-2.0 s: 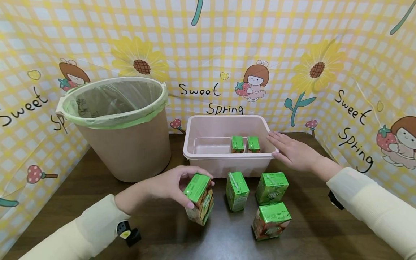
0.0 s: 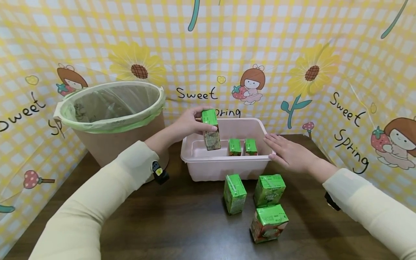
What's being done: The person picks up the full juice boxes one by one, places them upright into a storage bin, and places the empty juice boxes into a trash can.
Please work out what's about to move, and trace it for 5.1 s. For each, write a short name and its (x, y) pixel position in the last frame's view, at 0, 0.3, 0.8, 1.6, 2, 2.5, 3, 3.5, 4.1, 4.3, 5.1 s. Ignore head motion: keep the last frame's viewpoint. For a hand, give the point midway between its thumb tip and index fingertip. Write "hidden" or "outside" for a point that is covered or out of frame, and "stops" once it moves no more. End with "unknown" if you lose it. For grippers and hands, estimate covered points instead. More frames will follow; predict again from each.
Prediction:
green and orange juice box: (211, 130) (213, 132) (213, 137) (216, 142) (218, 145) (220, 146) (219, 147) (217, 147) (215, 148) stops
left hand: (209, 118) (210, 122) (212, 129) (213, 140) (215, 143) (216, 146) (215, 148) (213, 148) (212, 145) (212, 143) (207, 128)

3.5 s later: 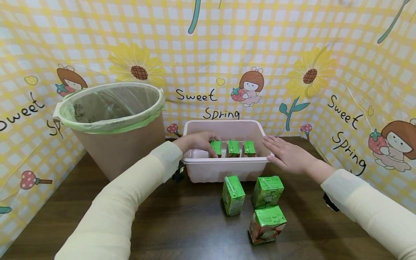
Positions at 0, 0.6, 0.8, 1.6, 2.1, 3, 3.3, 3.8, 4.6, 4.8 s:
left hand: (212, 149) (211, 146) (212, 144) (206, 129) (189, 120) (159, 120) (139, 119) (109, 120) (89, 122) (89, 121)

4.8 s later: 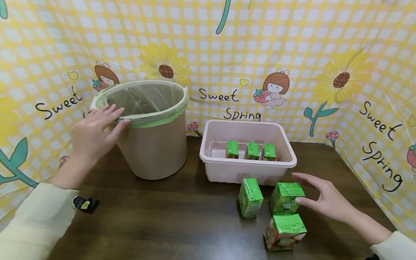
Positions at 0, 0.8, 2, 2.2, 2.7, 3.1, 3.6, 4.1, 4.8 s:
green juice box: (287, 198) (287, 198) (288, 196) (291, 193) (302, 186) (306, 177) (290, 162) (263, 145) (226, 118)
right hand: (285, 186) (279, 187) (281, 188) (283, 185) (295, 178) (299, 169) (282, 152) (256, 136) (218, 110)

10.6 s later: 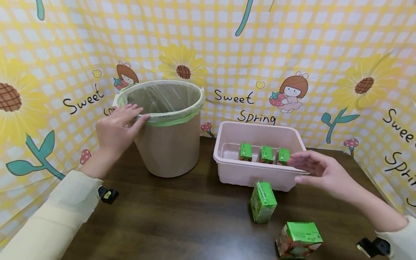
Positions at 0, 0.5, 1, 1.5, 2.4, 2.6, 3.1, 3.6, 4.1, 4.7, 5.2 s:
red and green juice box: (298, 240) (298, 240) (298, 240) (299, 240) (298, 239) (297, 239) (300, 230) (308, 212) (309, 176) (281, 137) (259, 113)
right hand: (285, 167) (296, 197) (298, 217) (293, 227) (291, 231) (290, 232) (293, 224) (302, 205) (303, 170) (276, 135) (255, 108)

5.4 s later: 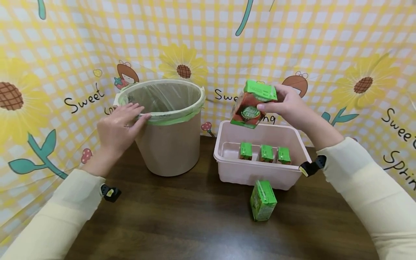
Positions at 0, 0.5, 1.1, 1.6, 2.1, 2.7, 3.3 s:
red and green juice box: (253, 103) (238, 90) (204, 79) (182, 77) (171, 88) (166, 96) hidden
right hand: (249, 100) (234, 86) (199, 76) (173, 74) (163, 83) (159, 91) unknown

